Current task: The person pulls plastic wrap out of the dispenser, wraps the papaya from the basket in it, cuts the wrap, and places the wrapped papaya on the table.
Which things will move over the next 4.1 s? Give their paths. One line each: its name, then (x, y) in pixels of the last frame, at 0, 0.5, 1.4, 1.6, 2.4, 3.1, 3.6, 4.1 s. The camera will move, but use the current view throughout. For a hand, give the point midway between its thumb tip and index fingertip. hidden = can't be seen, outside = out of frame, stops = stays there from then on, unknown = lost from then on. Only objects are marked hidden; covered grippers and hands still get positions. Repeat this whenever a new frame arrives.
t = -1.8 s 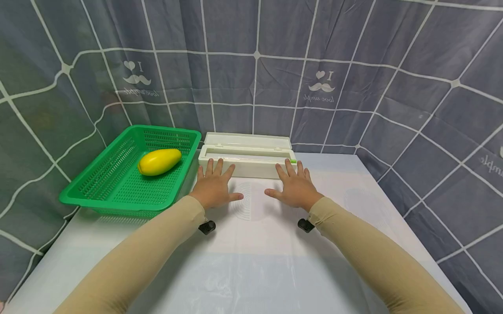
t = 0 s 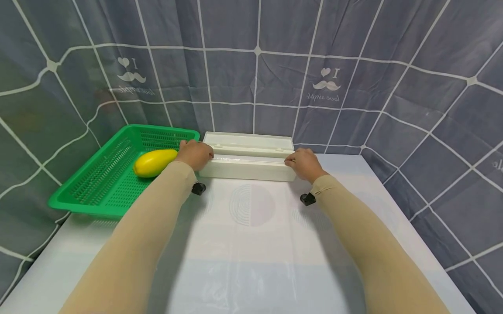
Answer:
clear plastic wrap sheet: (248, 160) (248, 160) (249, 156) (248, 155) (249, 151) (248, 146) (249, 143) (250, 139)
left hand: (208, 157) (208, 157) (207, 152) (206, 149) (202, 138) (200, 131) (197, 124) (195, 117)
right hand: (283, 162) (284, 161) (287, 157) (288, 155) (292, 147) (296, 139) (300, 132) (306, 125)

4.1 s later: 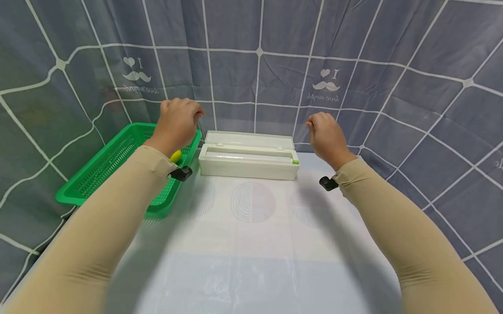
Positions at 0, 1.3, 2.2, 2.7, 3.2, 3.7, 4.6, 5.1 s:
clear plastic wrap sheet: (252, 137) (254, 129) (254, 132) (253, 154) (250, 178) (249, 197) (248, 206) (247, 207)
left hand: (199, 115) (190, 98) (184, 106) (182, 147) (188, 194) (199, 215) (199, 239) (199, 240)
right hand: (306, 124) (320, 109) (328, 119) (326, 152) (319, 199) (305, 227) (295, 253) (293, 256)

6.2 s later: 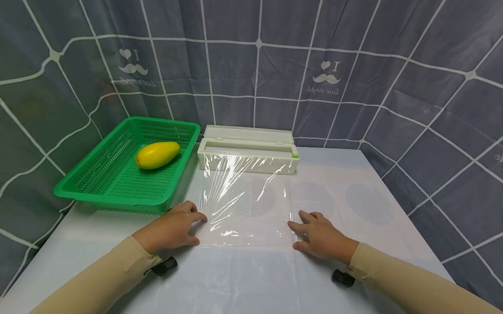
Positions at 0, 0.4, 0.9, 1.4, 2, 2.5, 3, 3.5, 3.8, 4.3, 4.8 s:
left hand: (200, 234) (196, 236) (192, 240) (184, 246) (184, 180) (169, 139) (157, 147) (151, 152) stops

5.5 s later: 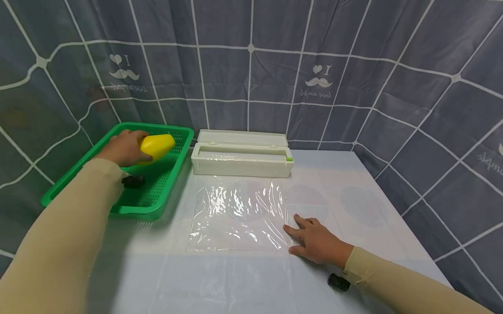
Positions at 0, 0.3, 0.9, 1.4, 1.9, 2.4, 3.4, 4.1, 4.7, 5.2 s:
yellow papaya: (153, 148) (166, 132) (230, 175) (247, 199) stops
left hand: (147, 147) (160, 133) (223, 175) (240, 199) (242, 204) (243, 203) (243, 203) (235, 201) (192, 247) (186, 253)

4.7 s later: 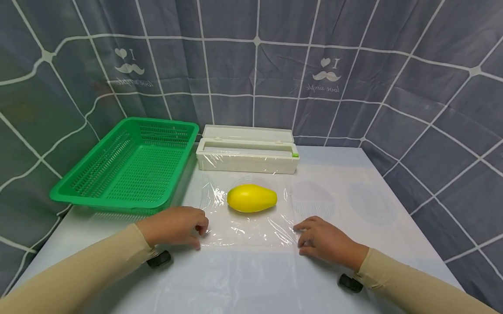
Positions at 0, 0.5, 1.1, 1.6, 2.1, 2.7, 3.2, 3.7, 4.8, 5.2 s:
yellow papaya: (252, 198) (252, 198) (252, 198) (252, 198) (252, 198) (252, 198) (252, 198) (252, 198) (252, 190) (252, 187)
clear plastic wrap sheet: (247, 214) (247, 214) (246, 211) (246, 205) (247, 206) (247, 203) (248, 195) (251, 185) (254, 179) (254, 178)
left hand: (197, 243) (191, 249) (191, 240) (188, 234) (192, 236) (192, 235) (196, 223) (201, 208) (208, 174) (208, 174)
right hand: (297, 254) (298, 253) (299, 249) (301, 241) (296, 251) (299, 242) (303, 228) (305, 214) (299, 182) (298, 181)

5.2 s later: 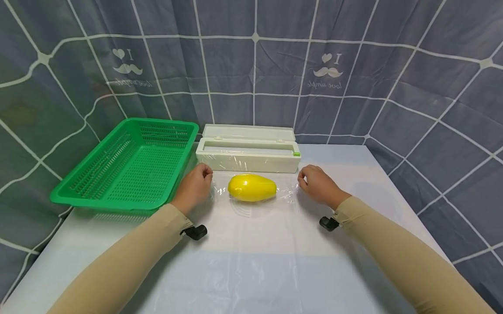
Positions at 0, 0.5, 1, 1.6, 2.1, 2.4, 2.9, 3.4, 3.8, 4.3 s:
left hand: (207, 174) (208, 175) (213, 178) (222, 183) (217, 178) (239, 185) stops
right hand: (299, 181) (297, 180) (297, 181) (267, 184) (259, 189) stops

